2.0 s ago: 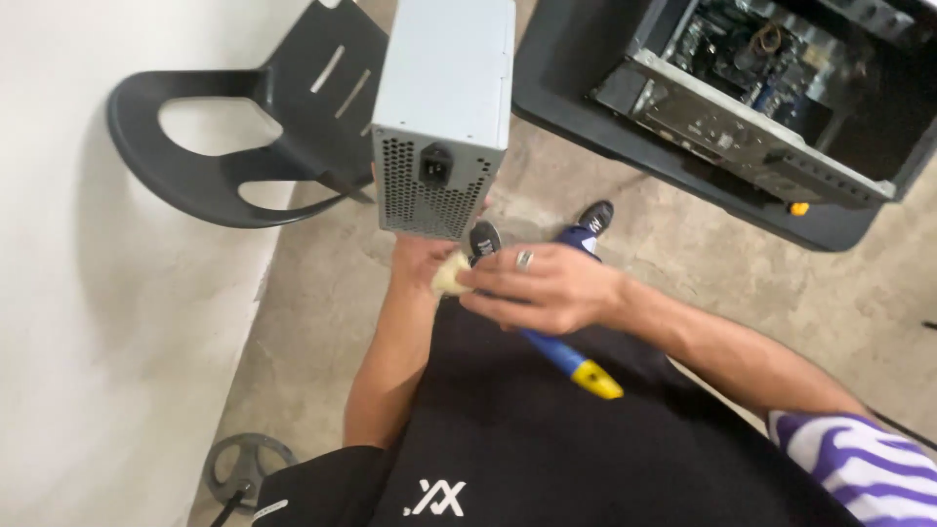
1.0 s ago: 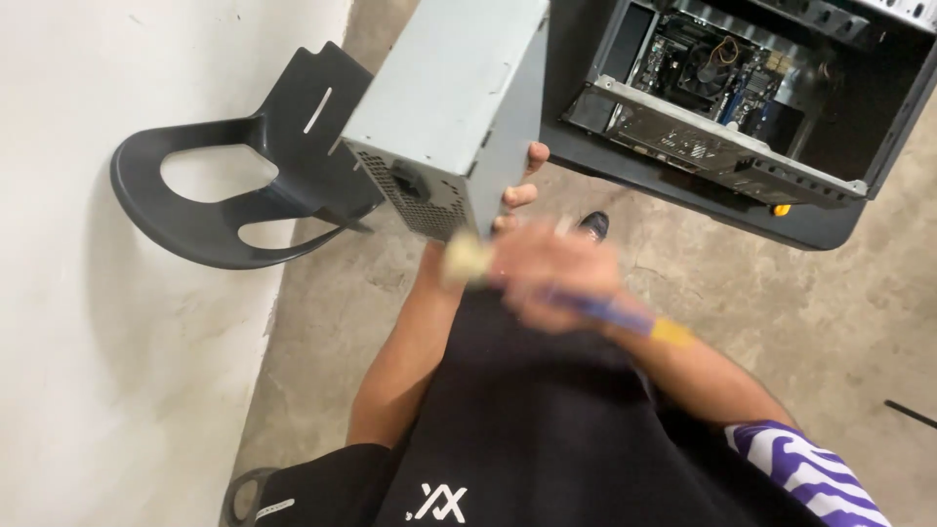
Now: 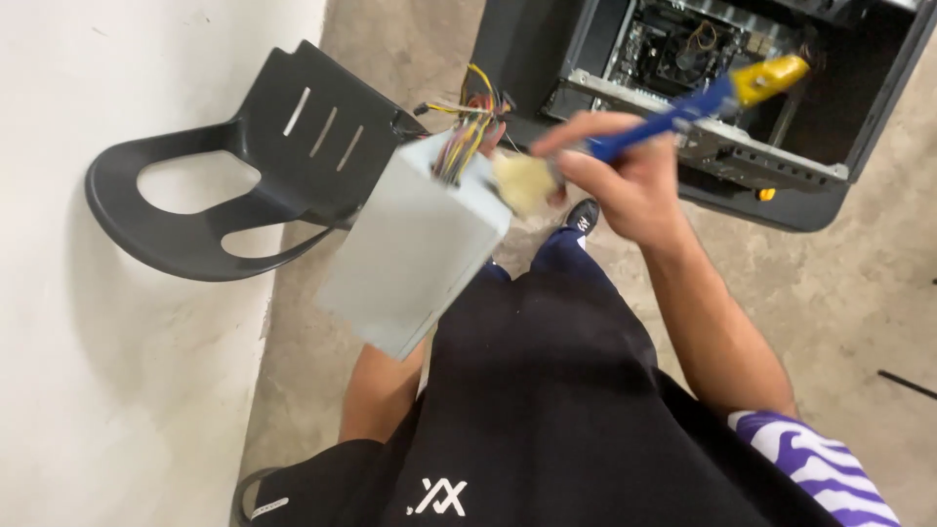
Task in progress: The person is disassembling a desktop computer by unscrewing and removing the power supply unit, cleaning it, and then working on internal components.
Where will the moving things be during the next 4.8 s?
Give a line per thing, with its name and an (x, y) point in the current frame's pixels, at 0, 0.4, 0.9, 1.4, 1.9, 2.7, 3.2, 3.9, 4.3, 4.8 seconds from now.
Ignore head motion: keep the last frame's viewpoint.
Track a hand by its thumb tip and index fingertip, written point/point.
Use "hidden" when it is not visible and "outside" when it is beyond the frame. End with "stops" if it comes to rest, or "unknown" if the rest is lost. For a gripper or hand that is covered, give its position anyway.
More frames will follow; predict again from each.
grey power supply unit: (416, 246) (418, 251) (424, 96) (423, 104) (415, 30) outside outside outside outside outside
blue paintbrush with yellow tip: (647, 132) (588, 159) (566, 268) (481, 261) (701, 201) (791, 65) (801, 70) (808, 64) outside outside
left hand: (414, 141)/(503, 122) (383, 174)/(474, 146) (376, 152)/(416, 127) (388, 141)/(435, 146) (413, 79)/(347, 109) outside outside outside outside outside
right hand: (555, 160)/(540, 144) (517, 171)/(510, 153) (516, 236)/(513, 206) (466, 225)/(444, 198) (677, 164)/(678, 148) (765, 26)/(765, 14) (780, 32)/(785, 20) (791, 25)/(796, 17) outside outside

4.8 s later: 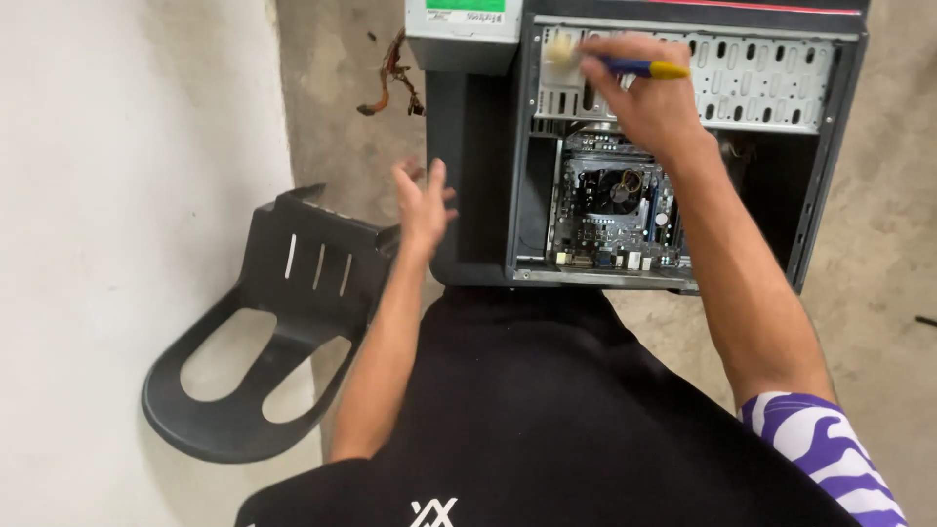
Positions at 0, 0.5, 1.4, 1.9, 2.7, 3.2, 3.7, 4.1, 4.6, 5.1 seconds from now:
blue paintbrush with yellow tip: (618, 63) (541, 186) (542, 186) (548, 208) (539, 197) (541, 194) (579, 163) (588, 216) (782, 308) (853, 268)
open desktop computer case: (681, 146) (675, 135) (669, 137) (675, 139) (664, 139) (668, 136) (676, 135) (669, 152) (653, 161) (644, 153)
left hand: (438, 165)/(421, 161) (515, 223)/(504, 205) (513, 222)/(502, 207) (513, 222)/(502, 207) (512, 222)/(502, 206) (511, 219)/(502, 204) (513, 214)/(504, 200) (511, 216)/(502, 201) (618, 259)/(622, 241) (687, 298)/(679, 280)
right hand: (577, 88)/(569, 80) (532, 185)/(520, 169) (538, 211)/(527, 197) (550, 229)/(547, 219) (531, 222)/(543, 221) (527, 211)/(527, 213) (561, 152)/(540, 154) (581, 212)/(561, 213) (769, 311)/(754, 303) (833, 253)/(843, 249)

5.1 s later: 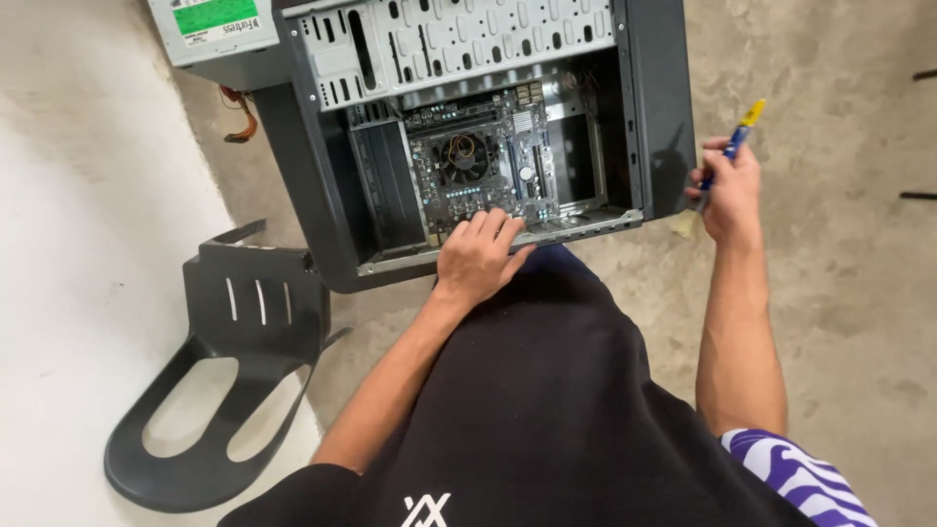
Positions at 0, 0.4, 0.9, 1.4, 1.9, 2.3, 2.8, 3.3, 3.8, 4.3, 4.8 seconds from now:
blue paintbrush with yellow tip: (719, 165) (648, 136) hidden hidden hidden hidden hidden hidden hidden hidden hidden
yellow-handled screwdriver: hidden hidden hidden hidden hidden (556, 121) (389, 134) (392, 121) (528, 89) (523, 103) (521, 106)
left hand: (529, 244)/(515, 228) (540, 237)/(502, 238) (516, 216)/(496, 237) (526, 238)/(505, 239) (514, 243)/(505, 239) (451, 157)/(454, 129) (396, 152)/(400, 144) (401, 141)/(401, 127) (456, 115)/(467, 101) (444, 128)/(457, 116) (489, 112)/(505, 100)
right hand: (697, 155)/(704, 149) (635, 127)/(640, 102) (624, 165)/(622, 162) (632, 171)/(633, 165) (646, 166)/(643, 164) (566, 121)/(571, 95) (384, 134)/(379, 120) (391, 120)/(387, 104) (532, 87)/(536, 69) (527, 104)/(531, 81) (524, 108)/(527, 88)

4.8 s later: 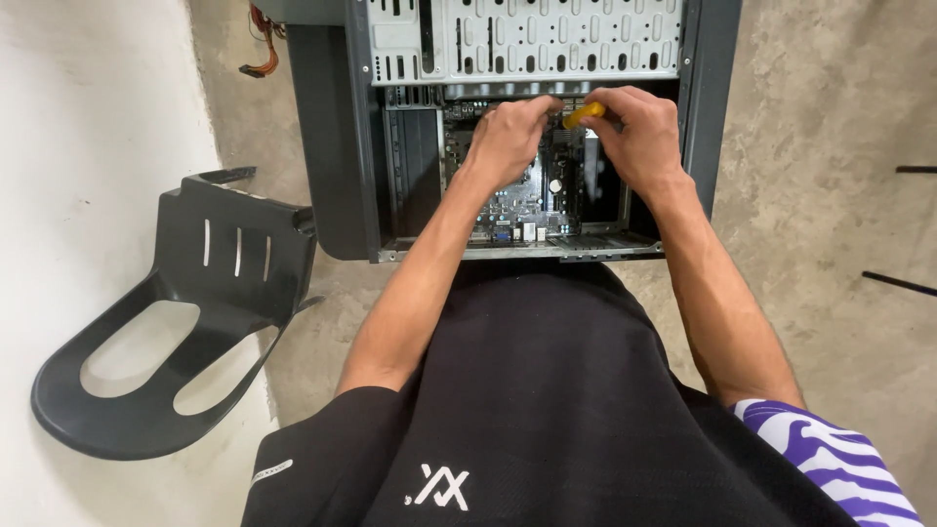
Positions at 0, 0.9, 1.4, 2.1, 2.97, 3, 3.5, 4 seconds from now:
yellow-handled screwdriver: (577, 116) (576, 115) (579, 119) (555, 124) hidden hidden hidden hidden
left hand: (541, 114)/(559, 106) (557, 111)/(566, 115) (560, 127)/(578, 118) (556, 126)/(557, 124) (534, 129)/(547, 135) (534, 131)/(548, 135) (555, 127)/(552, 125) (556, 127)/(556, 128)
right hand: (579, 118)/(587, 99) (577, 115)/(585, 95) (580, 121)/(583, 110) (549, 127)/(583, 121) (576, 114)/(574, 107) (569, 117)/(578, 110) (586, 121)/(572, 103) (582, 121)/(582, 112)

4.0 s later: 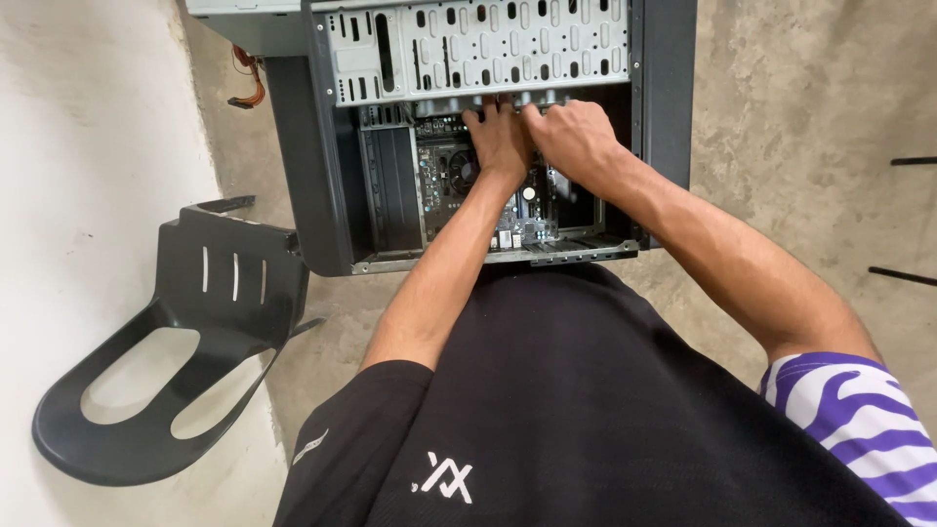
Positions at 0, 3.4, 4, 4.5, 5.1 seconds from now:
yellow-handled screwdriver: hidden (608, 144) (572, 132) (568, 130) hidden
right hand: (542, 126)/(543, 117) (611, 155)/(626, 144) (582, 136)/(577, 127) (577, 130)/(571, 119) (546, 128)/(576, 124)

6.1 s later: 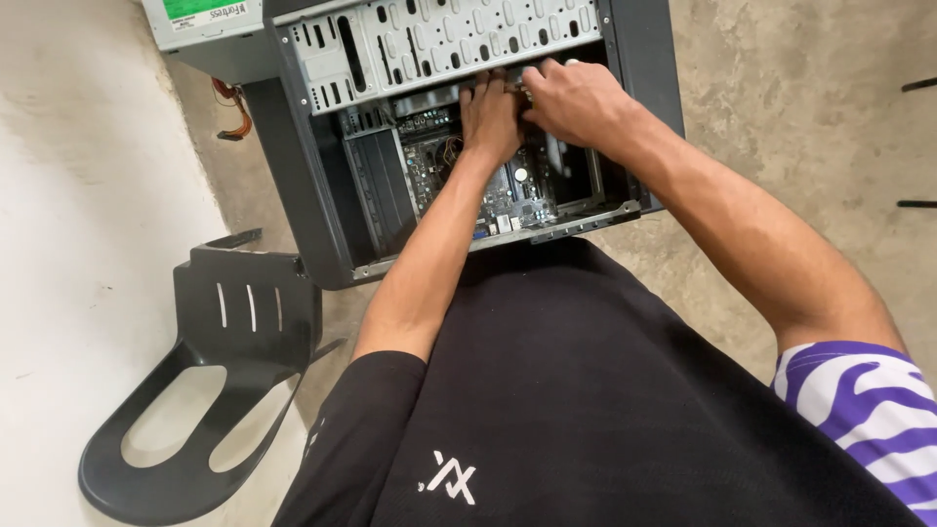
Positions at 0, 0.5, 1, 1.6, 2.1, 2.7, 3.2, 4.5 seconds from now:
yellow-handled screwdriver: hidden (543, 109) (572, 82) (627, 101) (692, 216) (681, 239) (591, 145) (429, 198)
left hand: (503, 126)/(521, 109) (522, 107)/(530, 107) (529, 115)/(528, 93) (436, 24)/(440, 12) outside outside unknown
right hand: (525, 104)/(545, 93) (541, 112)/(545, 90) (580, 69)/(579, 70) (657, 97)/(643, 102) (715, 230)/(703, 226) (702, 257)/(690, 253) (595, 164)/(612, 147) (426, 213)/(419, 200)

